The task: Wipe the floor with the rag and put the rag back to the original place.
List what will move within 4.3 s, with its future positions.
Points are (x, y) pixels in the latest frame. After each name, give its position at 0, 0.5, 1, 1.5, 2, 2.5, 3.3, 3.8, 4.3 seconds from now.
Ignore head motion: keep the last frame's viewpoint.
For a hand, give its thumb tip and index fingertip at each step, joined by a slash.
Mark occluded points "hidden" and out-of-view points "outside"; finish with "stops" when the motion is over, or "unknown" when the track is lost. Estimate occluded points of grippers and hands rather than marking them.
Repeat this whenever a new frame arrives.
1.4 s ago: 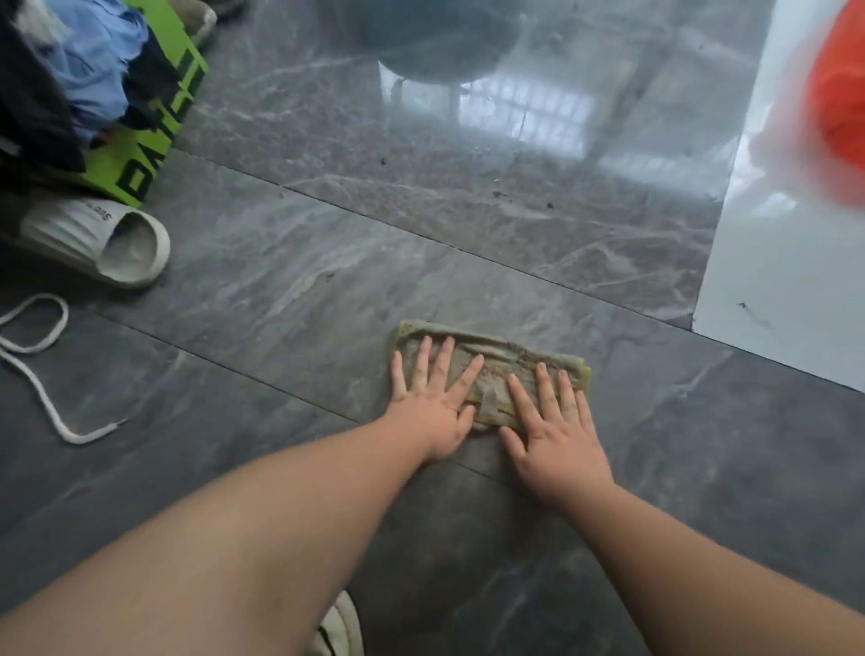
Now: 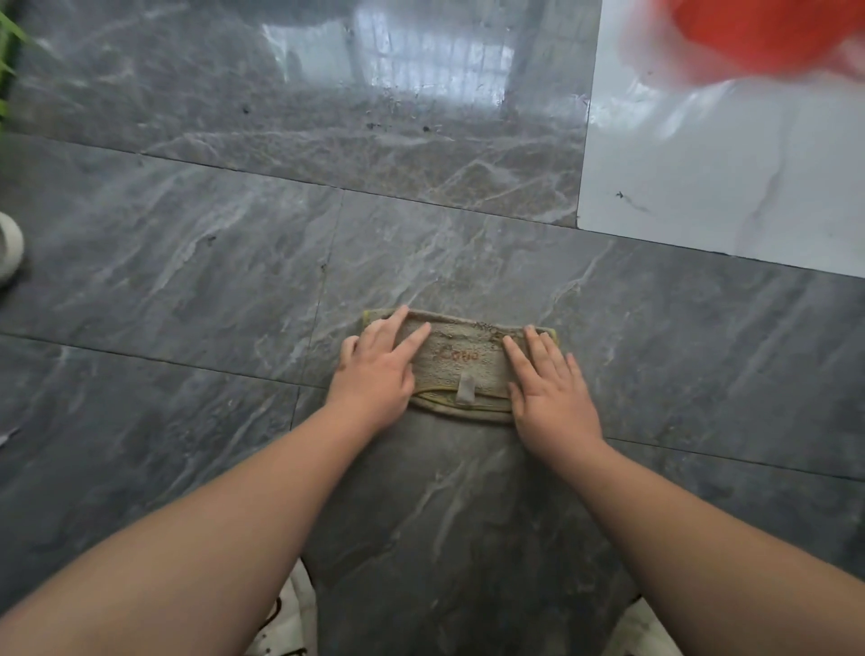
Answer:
olive-gray rag with yellow trim: (459, 365) (463, 368) (463, 367) (486, 322) hidden hidden hidden hidden hidden
left hand: (409, 362)/(423, 319) (381, 333)/(379, 318) (374, 320)/(373, 319) (317, 284)/(325, 277) unknown
right hand: (514, 381)/(511, 336) (537, 368)/(544, 339) (548, 351)/(551, 348) (637, 294)/(629, 285) unknown

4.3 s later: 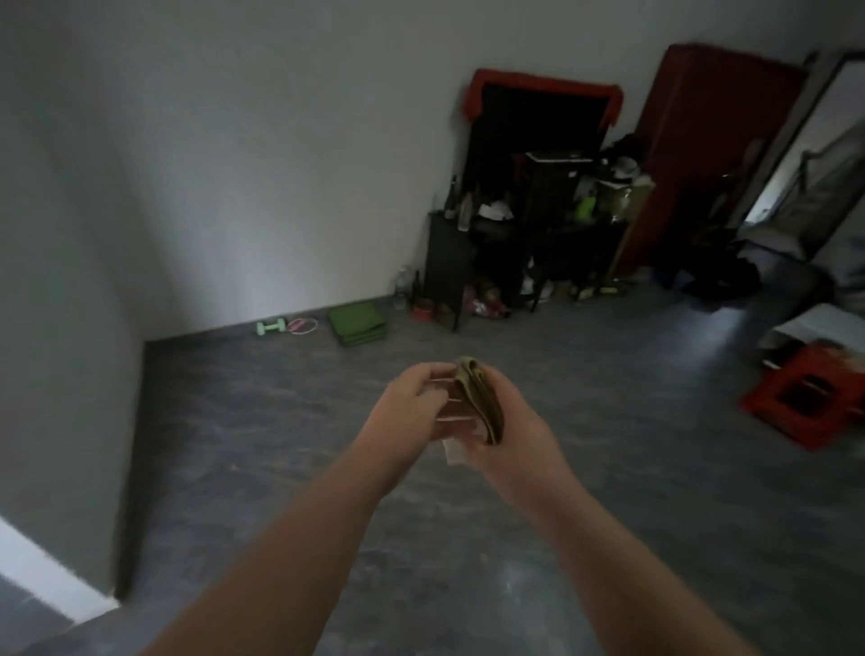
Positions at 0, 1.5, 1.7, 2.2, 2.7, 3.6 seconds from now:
olive-gray rag with yellow trim: (477, 399) (559, 225) (552, 212) (504, 201) (492, 211) (475, 228)
left hand: (440, 398)/(460, 379) (550, 206)/(555, 207) (543, 197)/(547, 197) (493, 192)/(497, 197) (484, 212)/(482, 215) (467, 224)/(461, 223)
right hand: (454, 425)/(460, 363) (587, 215)/(562, 228) (573, 203)/(552, 214) (514, 191)/(507, 197) (500, 205)/(497, 204) (484, 230)/(479, 231)

